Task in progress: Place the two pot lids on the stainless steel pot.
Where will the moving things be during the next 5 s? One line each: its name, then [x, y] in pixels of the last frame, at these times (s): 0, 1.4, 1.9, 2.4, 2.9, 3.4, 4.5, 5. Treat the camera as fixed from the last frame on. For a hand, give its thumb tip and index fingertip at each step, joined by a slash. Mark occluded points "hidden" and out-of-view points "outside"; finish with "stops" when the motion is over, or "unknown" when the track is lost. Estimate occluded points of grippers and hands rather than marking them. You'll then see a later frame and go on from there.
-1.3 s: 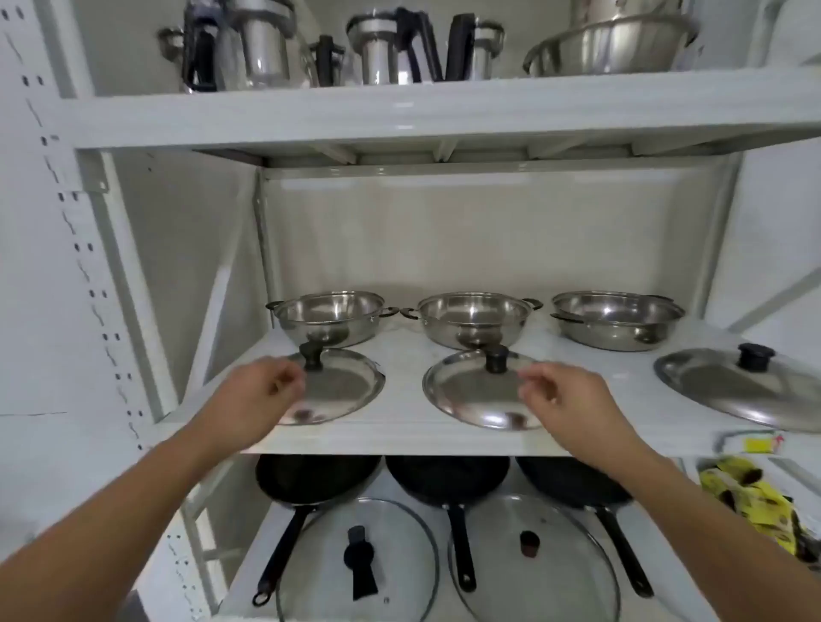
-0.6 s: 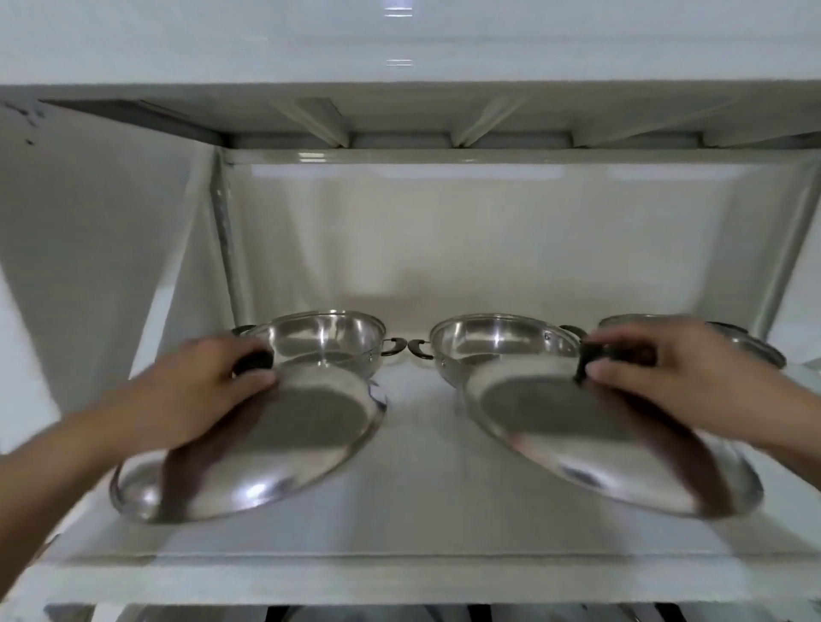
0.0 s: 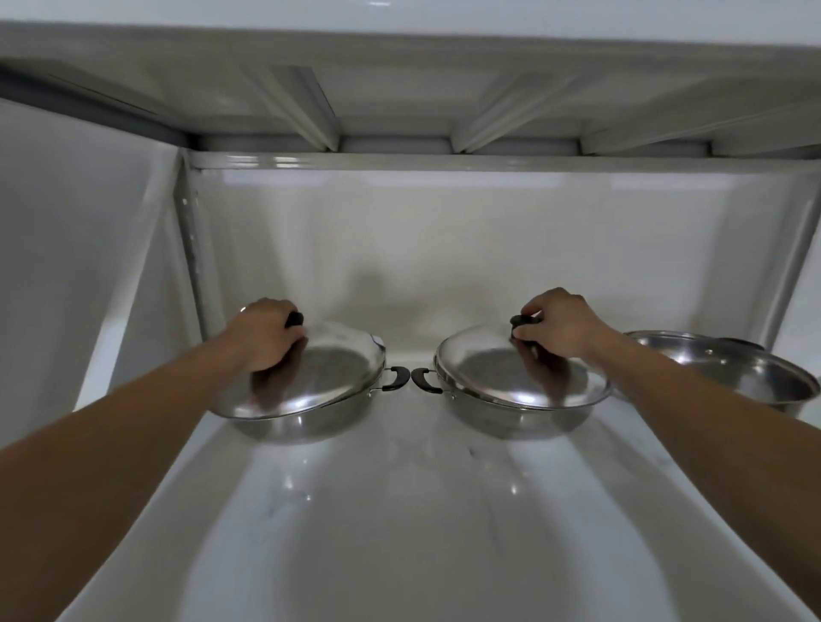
stainless steel lid with black knob: [523, 364] [519, 370] [520, 371] [503, 365] stops
stainless steel lid with black knob: outside outside outside outside outside outside [707, 364] [710, 366]
left hand: [301, 325]/[290, 322] [309, 332]/[297, 327] [310, 333]/[297, 330] [479, 311]/[473, 315] [668, 376]/[682, 400] [648, 385]/[681, 397] stops
right hand: [513, 332]/[521, 319] [511, 338]/[518, 332] [512, 338]/[518, 327] [793, 330]/[776, 323] outside outside [712, 339]/[712, 333] [713, 343]/[718, 336]

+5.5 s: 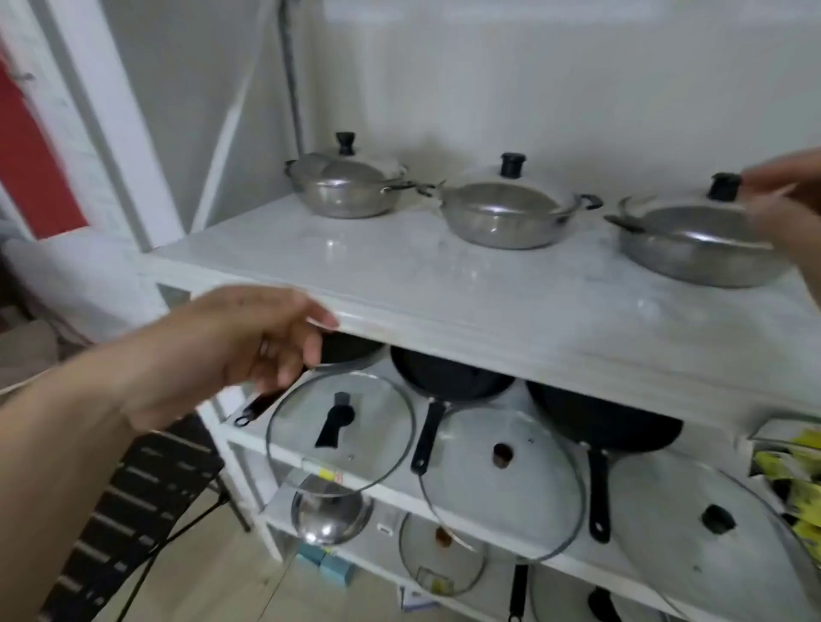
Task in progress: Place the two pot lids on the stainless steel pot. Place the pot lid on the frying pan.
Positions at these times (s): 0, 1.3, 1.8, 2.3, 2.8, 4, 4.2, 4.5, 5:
glass lid with long black handle: [340, 431] [261, 460] [279, 353] [313, 331] [319, 329] [333, 330] stops
left hand: [315, 304]/[342, 335] [253, 404]/[262, 417] [258, 399]/[261, 413] [260, 400]/[270, 413] [260, 398]/[269, 411] [297, 414]/[300, 416] [401, 444]/[409, 461] [429, 444]/[437, 460] [419, 440]/[426, 457]
right hand: [756, 209]/[748, 200] [291, 472]/[281, 497] [313, 342]/[298, 347] [327, 313]/[317, 315] [331, 311]/[319, 314] [495, 415]/[483, 418] [493, 458]/[520, 460] [491, 449]/[508, 449] [507, 477]/[519, 483]

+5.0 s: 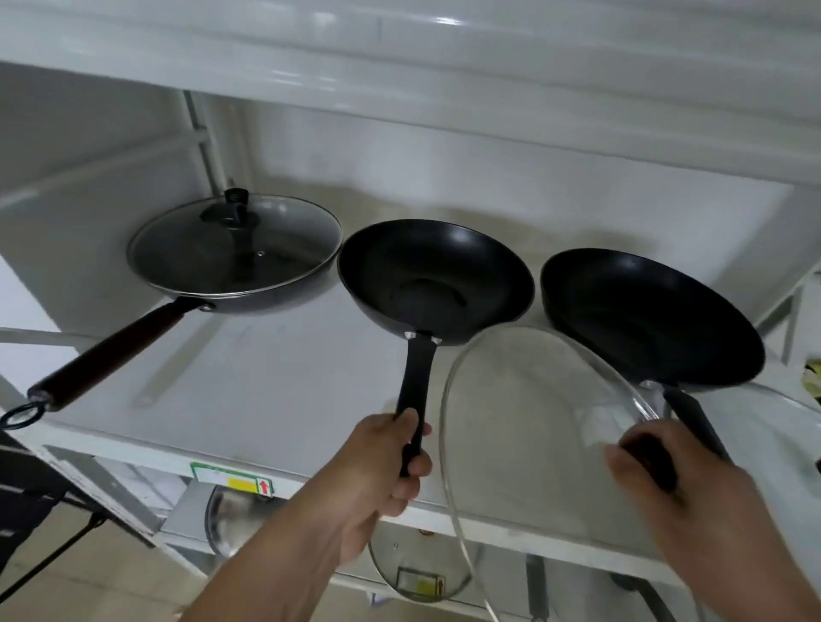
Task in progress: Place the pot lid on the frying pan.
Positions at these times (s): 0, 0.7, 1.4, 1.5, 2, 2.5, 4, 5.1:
glass lid with brown wooden knob: [571, 481] [453, 287] [452, 286] [451, 286] [443, 283] stops
glass lid with dark wooden knob: [776, 442] [776, 442] [776, 442] [776, 442] [776, 442] [776, 442] outside [618, 310]
left hand: [411, 413]/[428, 442] [424, 426]/[437, 441] [428, 429]/[441, 444] [428, 427]/[441, 440] [429, 427]/[443, 439] [421, 413]/[427, 433] [743, 482]/[749, 507] [739, 483]/[742, 494]
right hand: [596, 465]/[620, 474] [432, 242]/[449, 251] [433, 242]/[450, 251] [432, 243]/[449, 251] [430, 243]/[447, 252] [510, 244]/[516, 222] outside [650, 285]/[665, 277]

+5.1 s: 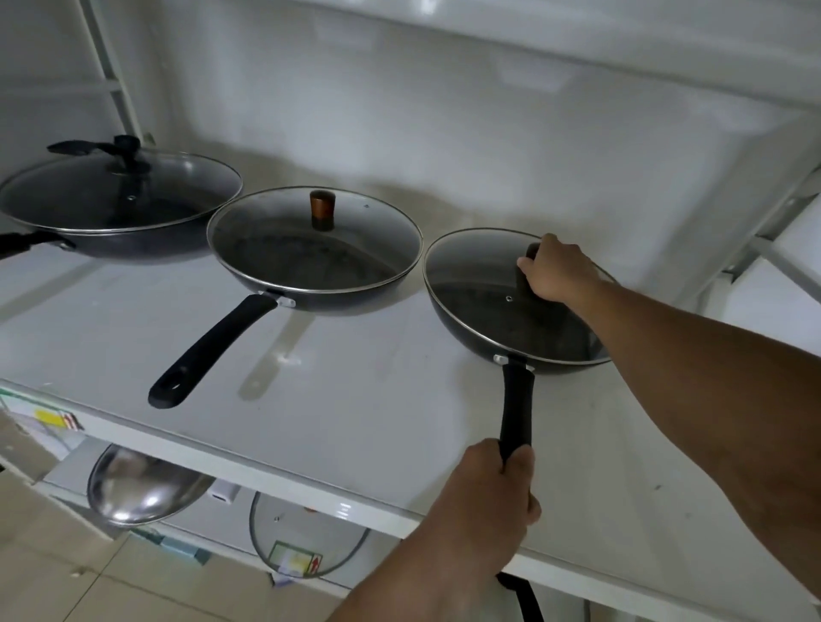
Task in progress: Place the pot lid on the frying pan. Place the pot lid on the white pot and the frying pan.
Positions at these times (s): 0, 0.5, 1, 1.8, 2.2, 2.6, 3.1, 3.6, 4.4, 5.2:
glass lid with dark wooden knob: [526, 295] [522, 263] [522, 263] hidden hidden hidden hidden hidden hidden hidden
small steel lid with black knob: [148, 483] [148, 483] [148, 483] [150, 474] [133, 493] [132, 392] [186, 367] [192, 368] [192, 368] [190, 408]
glass lid with gold crown knob: [308, 533] [308, 533] [308, 533] [298, 518] [304, 546] [259, 451] [296, 384] stops

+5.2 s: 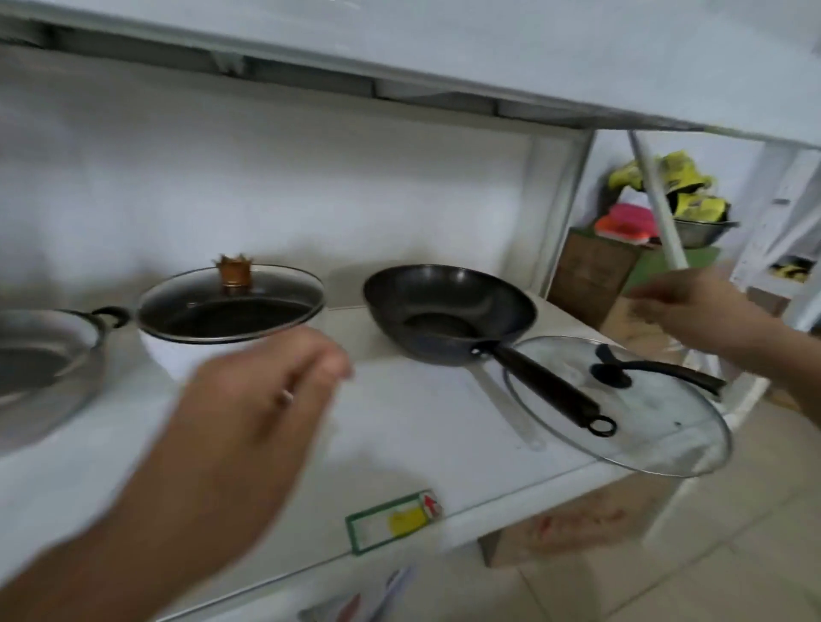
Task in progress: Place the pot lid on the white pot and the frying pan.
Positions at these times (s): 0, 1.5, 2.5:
glass lid with long black handle: [616, 403] [467, 299] [459, 301]
left hand: [344, 368]/[359, 386] [572, 382]/[590, 410] [566, 385]/[569, 410]
right hand: [637, 312]/[632, 309] [480, 266]/[477, 267] [474, 269]/[477, 265]

